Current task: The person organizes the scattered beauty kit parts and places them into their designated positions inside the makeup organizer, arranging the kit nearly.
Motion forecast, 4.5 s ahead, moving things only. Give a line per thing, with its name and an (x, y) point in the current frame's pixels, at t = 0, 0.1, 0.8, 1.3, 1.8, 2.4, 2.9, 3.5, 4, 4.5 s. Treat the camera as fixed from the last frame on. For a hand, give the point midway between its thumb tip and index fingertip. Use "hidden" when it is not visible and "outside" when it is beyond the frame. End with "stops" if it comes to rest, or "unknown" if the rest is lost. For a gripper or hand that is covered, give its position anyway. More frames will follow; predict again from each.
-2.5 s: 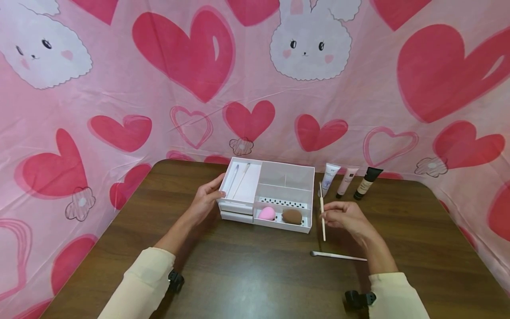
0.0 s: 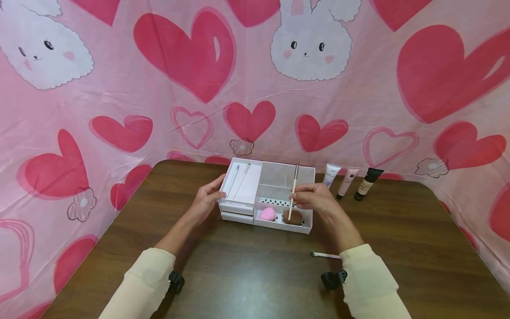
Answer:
cream-handled makeup brush: (293, 191) (292, 191) (281, 187) (275, 181) (268, 177) (258, 175) (253, 176) (250, 178) stops
right hand: (292, 195) (291, 194) (281, 190) (274, 185) (266, 180) (258, 177) (252, 177) (248, 181) stops

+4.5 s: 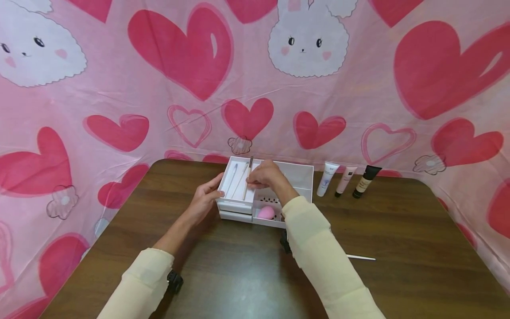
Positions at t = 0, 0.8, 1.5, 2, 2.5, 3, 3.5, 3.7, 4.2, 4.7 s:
right hand: (247, 182) (247, 181) (247, 179) (257, 174) (295, 179) (318, 204) (338, 242) (344, 254) (342, 261) (343, 262)

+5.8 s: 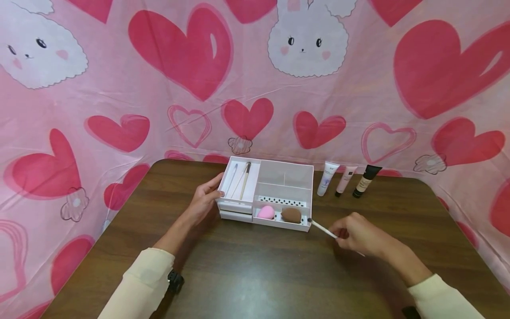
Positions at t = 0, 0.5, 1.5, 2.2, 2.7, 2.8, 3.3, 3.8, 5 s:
white-handled makeup brush: (335, 237) (323, 221) (300, 192) (288, 186) (287, 191) (287, 192) (285, 197) (282, 199) (280, 200)
right hand: (334, 242) (322, 225) (299, 196) (287, 188) (286, 194) (286, 195) (284, 200) stops

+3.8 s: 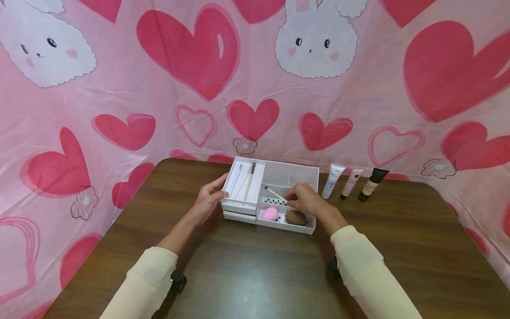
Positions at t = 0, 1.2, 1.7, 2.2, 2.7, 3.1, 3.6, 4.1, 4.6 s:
right hand: (286, 203) (288, 202) (295, 202) (322, 193) (366, 178) (410, 167) (389, 173) (376, 180) (379, 179)

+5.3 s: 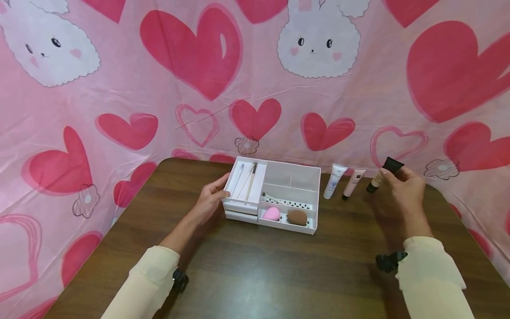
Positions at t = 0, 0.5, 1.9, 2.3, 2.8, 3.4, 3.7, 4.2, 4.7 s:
black and beige cosmetic tube: (383, 175) (387, 155) (314, 146) (293, 156) (281, 172) stops
right hand: (386, 167) (390, 147) (313, 137) (292, 147) (279, 165) (275, 174) (276, 172) (280, 169) (292, 169)

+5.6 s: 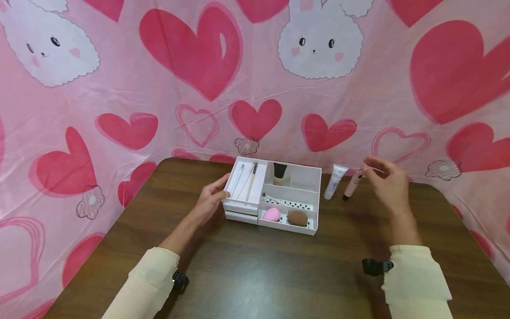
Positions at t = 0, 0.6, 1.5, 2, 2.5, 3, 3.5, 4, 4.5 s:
pink cosmetic tube: (354, 183) (354, 184) (353, 183) (365, 171) (368, 152) (329, 153) (302, 169) (297, 177) (297, 177)
right hand: (366, 163) (362, 171) (356, 175) (370, 160) (370, 138) (330, 140) (301, 158) (296, 170) (297, 170)

